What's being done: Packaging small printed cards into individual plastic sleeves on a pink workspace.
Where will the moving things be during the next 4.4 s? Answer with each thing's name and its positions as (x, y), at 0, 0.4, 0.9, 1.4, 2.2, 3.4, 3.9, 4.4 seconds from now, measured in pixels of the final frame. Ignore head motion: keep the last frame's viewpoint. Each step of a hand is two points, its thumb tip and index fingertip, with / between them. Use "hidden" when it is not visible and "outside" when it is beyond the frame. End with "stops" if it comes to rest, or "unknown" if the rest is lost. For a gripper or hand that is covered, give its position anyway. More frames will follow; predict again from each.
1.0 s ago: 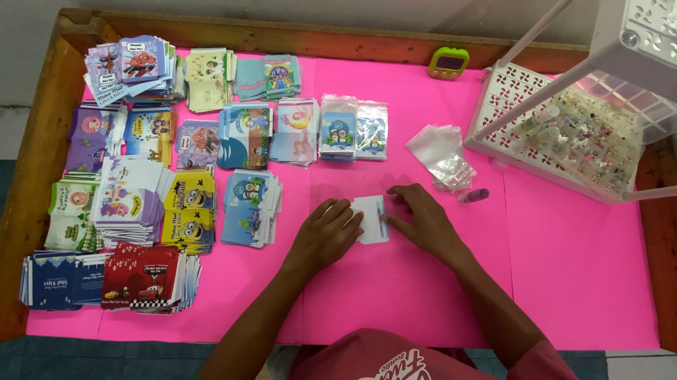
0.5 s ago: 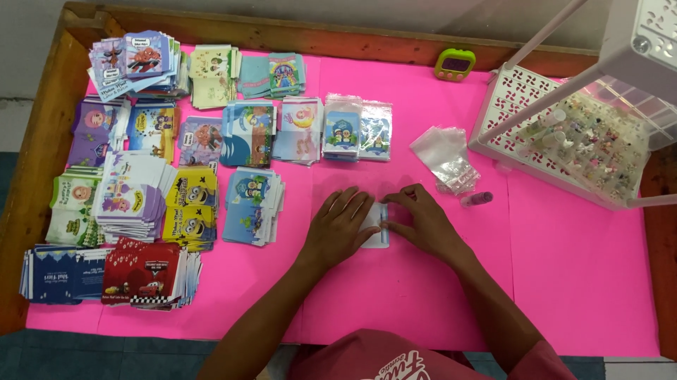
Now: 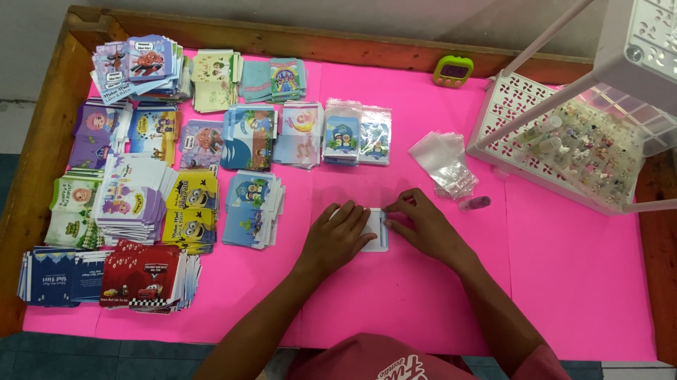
white folded card with blue edge: (369, 229) (367, 230) (367, 231) (370, 231) (369, 237) (358, 250) (357, 251) (353, 259)
left hand: (373, 233)/(368, 213) (373, 231)/(367, 213) (374, 233)/(364, 216) (373, 233)/(368, 212) (368, 228)/(367, 213) (356, 223)/(357, 223) (358, 224)/(357, 224) (355, 227)/(356, 230)
right hand: (388, 224)/(384, 211) (375, 201)/(383, 215) (369, 209)/(379, 216) (393, 207)/(403, 214) (383, 222)/(382, 212) (372, 208)/(365, 220) (368, 214)/(365, 221) (365, 220)/(363, 225)

